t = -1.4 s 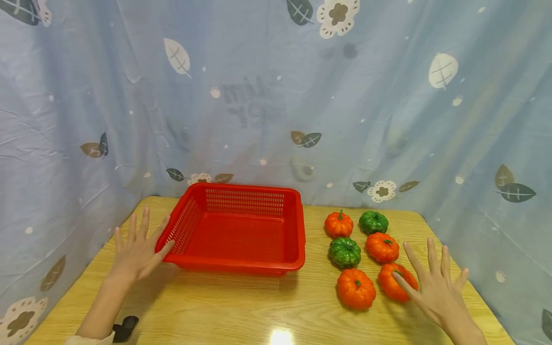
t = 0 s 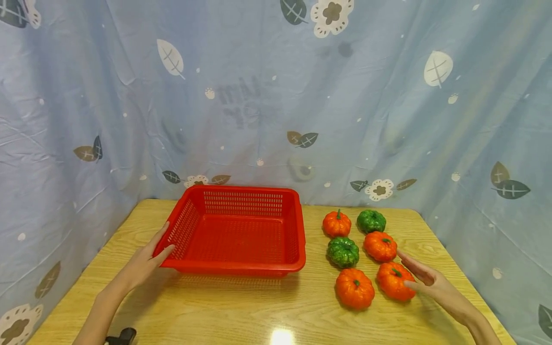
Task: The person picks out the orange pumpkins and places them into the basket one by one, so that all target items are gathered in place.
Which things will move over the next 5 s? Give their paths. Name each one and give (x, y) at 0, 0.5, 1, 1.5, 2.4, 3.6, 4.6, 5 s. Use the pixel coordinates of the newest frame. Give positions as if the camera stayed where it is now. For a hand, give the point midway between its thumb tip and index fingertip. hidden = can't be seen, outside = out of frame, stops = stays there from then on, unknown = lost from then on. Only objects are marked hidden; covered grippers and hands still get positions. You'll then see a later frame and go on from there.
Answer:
orange pumpkin: (396, 282) (395, 282) (395, 282) (401, 281) (379, 257) (275, 201) (224, 183) (215, 196)
right hand: (406, 268) (398, 275) (397, 277) (398, 275) (373, 253) (267, 197) (217, 179) (208, 192)

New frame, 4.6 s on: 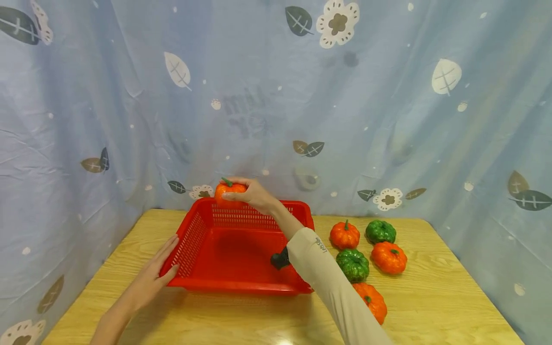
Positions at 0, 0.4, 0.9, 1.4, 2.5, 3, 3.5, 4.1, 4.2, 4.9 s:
orange pumpkin: (230, 194) (220, 207) (215, 221) (214, 227) (215, 235) stops
right hand: (223, 189) (214, 203) (207, 221) (205, 227) (211, 233) (214, 232) (215, 219) (237, 174) (250, 173) (336, 245)

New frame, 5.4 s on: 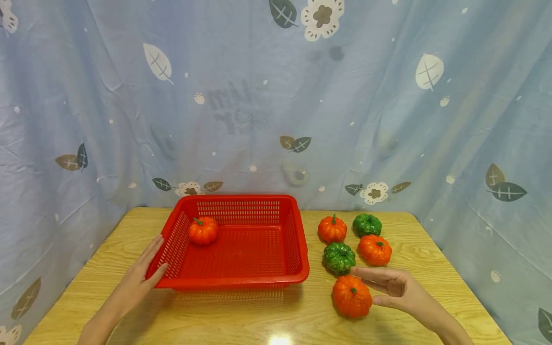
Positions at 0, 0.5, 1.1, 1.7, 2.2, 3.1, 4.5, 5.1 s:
orange pumpkin: (352, 296) (352, 296) (350, 297) (344, 300) (350, 293) (347, 241) (222, 205) (207, 221)
right hand: (367, 284) (378, 294) (350, 293) (341, 302) (341, 289) (338, 235) (210, 204) (198, 223)

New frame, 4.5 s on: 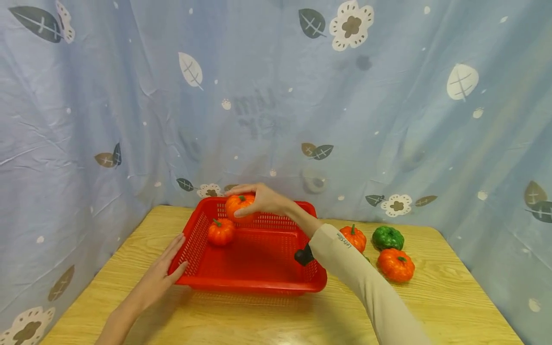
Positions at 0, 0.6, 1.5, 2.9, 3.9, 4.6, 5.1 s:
orange pumpkin: (242, 208) (227, 223) (220, 257) (223, 264) (215, 266) stops
right hand: (230, 207) (218, 224) (210, 264) (218, 267) (214, 265) (220, 233) (288, 212)

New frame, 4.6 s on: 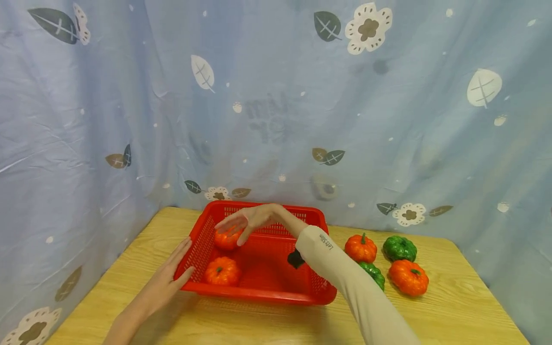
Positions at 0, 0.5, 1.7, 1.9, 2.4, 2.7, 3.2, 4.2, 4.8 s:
orange pumpkin: (408, 278) (408, 278) (408, 278) (408, 278) (409, 279) (407, 284) (406, 288) (421, 276) (398, 252)
right hand: (227, 238) (298, 219) (441, 299) (442, 290) (426, 270) (424, 271) (413, 285) (417, 268) (391, 242)

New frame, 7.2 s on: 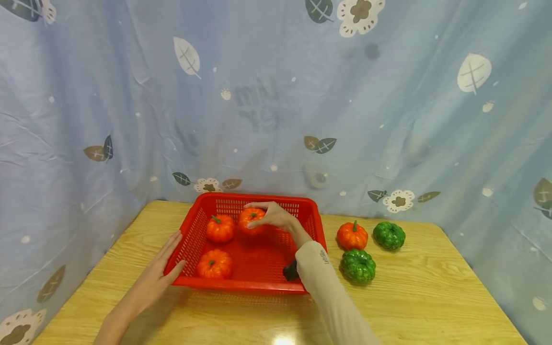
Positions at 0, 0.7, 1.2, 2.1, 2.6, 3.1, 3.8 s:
orange pumpkin: (253, 221) (256, 233) stops
right hand: (246, 217) (249, 228) (250, 231) (254, 230) (254, 229) (255, 228) (262, 199)

